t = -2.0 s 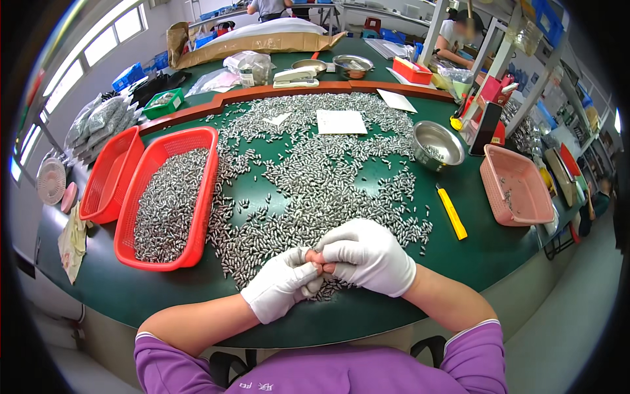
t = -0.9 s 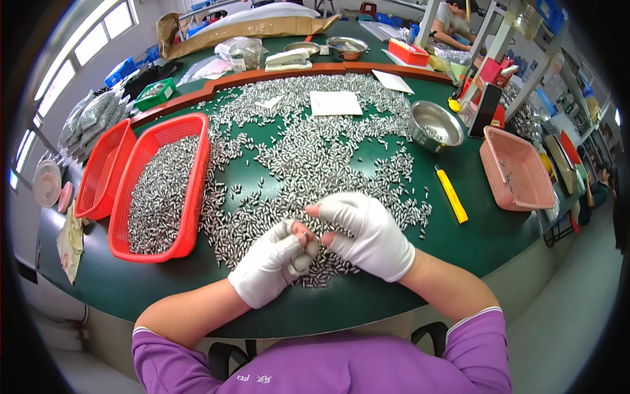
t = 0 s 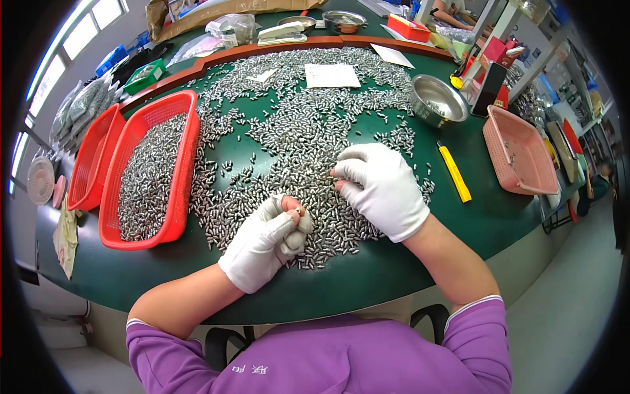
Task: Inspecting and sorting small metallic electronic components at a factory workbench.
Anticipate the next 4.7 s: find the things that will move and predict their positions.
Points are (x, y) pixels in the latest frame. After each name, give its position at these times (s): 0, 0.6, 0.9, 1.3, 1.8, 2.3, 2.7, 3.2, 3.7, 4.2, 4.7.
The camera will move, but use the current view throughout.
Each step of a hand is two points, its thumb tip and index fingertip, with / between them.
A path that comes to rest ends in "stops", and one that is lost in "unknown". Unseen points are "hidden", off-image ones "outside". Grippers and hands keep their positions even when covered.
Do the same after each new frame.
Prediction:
small silver metal component: hidden hidden hidden hidden hidden (309, 198) (311, 224) (313, 227) (315, 230) (315, 234) (327, 270)
left hand: (296, 212)/(294, 212) (299, 223)/(311, 213) (309, 224)/(311, 218) (301, 215)/(301, 221) (299, 212)/(301, 214) (299, 213)/(299, 215) (307, 224)/(304, 224) (308, 225)/(305, 226) (316, 235)/(311, 234) (313, 239)/(310, 238) (320, 272)/(321, 271)
right hand: (340, 189)/(337, 176) (331, 196)/(333, 188) (314, 228)/(311, 216) (337, 197)/(336, 183) (339, 192)/(341, 179) (321, 209)/(315, 193) (321, 224)/(322, 214) (321, 223)/(330, 223) (320, 229)/(324, 222) (333, 198)/(336, 193) (402, 129)/(409, 125)

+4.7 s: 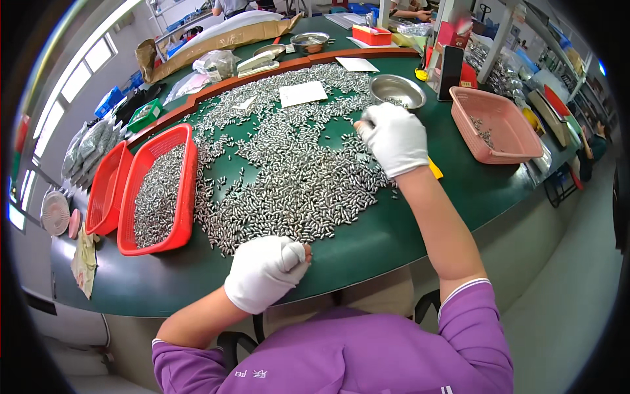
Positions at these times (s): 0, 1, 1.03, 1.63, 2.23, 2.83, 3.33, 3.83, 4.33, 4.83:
yellow utility knife: (434, 169) (444, 184) (437, 195) (351, 274) (326, 277) (325, 277) (406, 167) (422, 157) stops
small silver metal component: (309, 257) (307, 269) (307, 269) (305, 271) (304, 269) (307, 272) hidden hidden hidden hidden
left hand: (304, 260)/(302, 257) (302, 273)/(301, 269) (302, 273)/(301, 269) (304, 274)/(299, 275) (301, 274)/(297, 272) (300, 277)/(297, 276) (291, 254)/(290, 252) (281, 206)/(280, 200) (274, 205)/(275, 200) (286, 211)/(292, 212)
right hand: (361, 127)/(368, 122) (447, 203)/(438, 186) (438, 220)/(431, 198) (370, 297)/(357, 269) (354, 303)/(336, 274) (355, 303)/(332, 274) (422, 205)/(410, 172) (348, 180)/(344, 165) (306, 190)/(311, 185) (300, 212)/(296, 202)

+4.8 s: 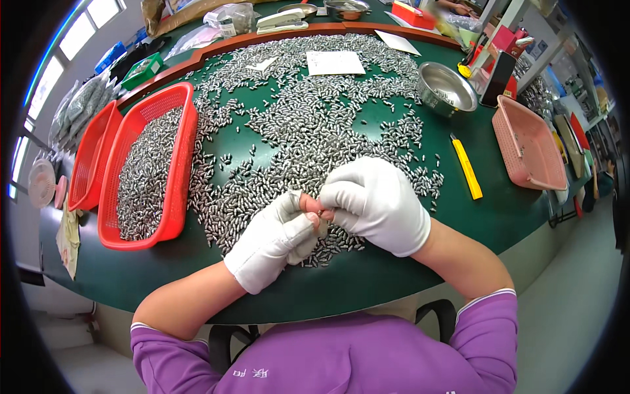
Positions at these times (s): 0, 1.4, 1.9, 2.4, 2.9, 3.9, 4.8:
left hand: (314, 213)/(318, 210) (298, 201)/(302, 193) (314, 201)/(313, 202) (313, 201)/(313, 205) (308, 202)/(312, 199) (303, 200)/(308, 197) (309, 198)/(307, 199)
right hand: (329, 213)/(327, 202) (336, 185)/(339, 177) (326, 206)/(331, 191) (339, 184)/(337, 173) (335, 186)/(336, 180) (329, 185)/(329, 178) (323, 200)/(319, 189)

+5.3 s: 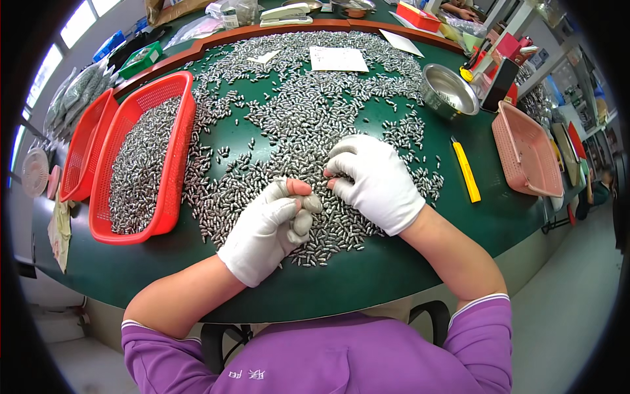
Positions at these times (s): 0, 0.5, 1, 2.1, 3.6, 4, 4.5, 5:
left hand: (299, 200)/(304, 189) (312, 201)/(314, 199) (311, 197)/(311, 203) (311, 197)/(314, 203) (313, 205)/(310, 203) (302, 194)/(305, 200) (305, 194)/(307, 198) (308, 199)/(310, 199)
right hand: (334, 183)/(333, 172) (317, 215)/(320, 191) (332, 189)/(332, 175) (336, 188)/(334, 175) (319, 211)/(314, 195) (319, 205)/(318, 192) (341, 173)/(337, 158) (339, 177)/(338, 168)

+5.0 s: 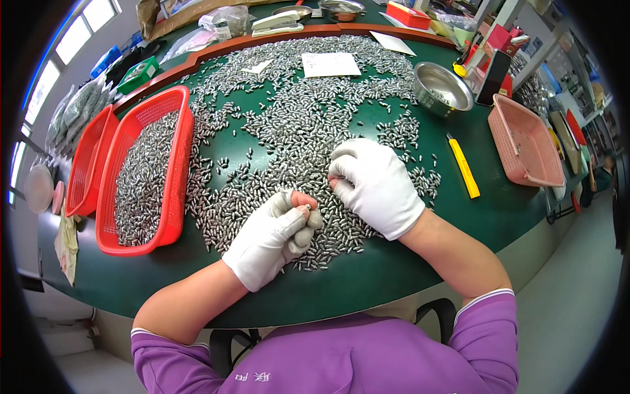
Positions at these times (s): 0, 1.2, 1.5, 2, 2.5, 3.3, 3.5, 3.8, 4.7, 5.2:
right hand: (339, 181)/(337, 172) (341, 180)/(342, 175) (341, 181)/(341, 175) (336, 184)/(339, 177) (326, 197)/(328, 186) (330, 189)/(333, 181) (323, 201)/(327, 189) (329, 195)/(324, 179) (334, 184)/(337, 180) (320, 207)/(319, 192)

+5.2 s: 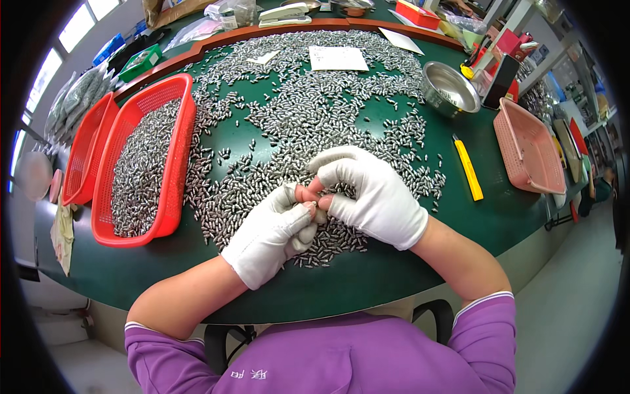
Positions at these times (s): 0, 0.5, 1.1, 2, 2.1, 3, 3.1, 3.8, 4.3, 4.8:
left hand: (312, 202)/(311, 200) (309, 202)/(309, 197) (312, 203)/(310, 199) (303, 197)/(307, 194) (310, 197)/(309, 196) (305, 198)/(310, 196) (302, 199)/(309, 193) (299, 197)/(310, 194) (299, 196)/(307, 196) (301, 204)/(303, 195)
right hand: (321, 202)/(320, 187) (329, 189)/(331, 180) (319, 205)/(319, 190) (326, 186)/(328, 178) (324, 195)/(326, 182) (329, 186)/(330, 179) (326, 189)/(328, 181) (319, 193)/(319, 184) (317, 194)/(317, 187) (328, 179)/(324, 168)

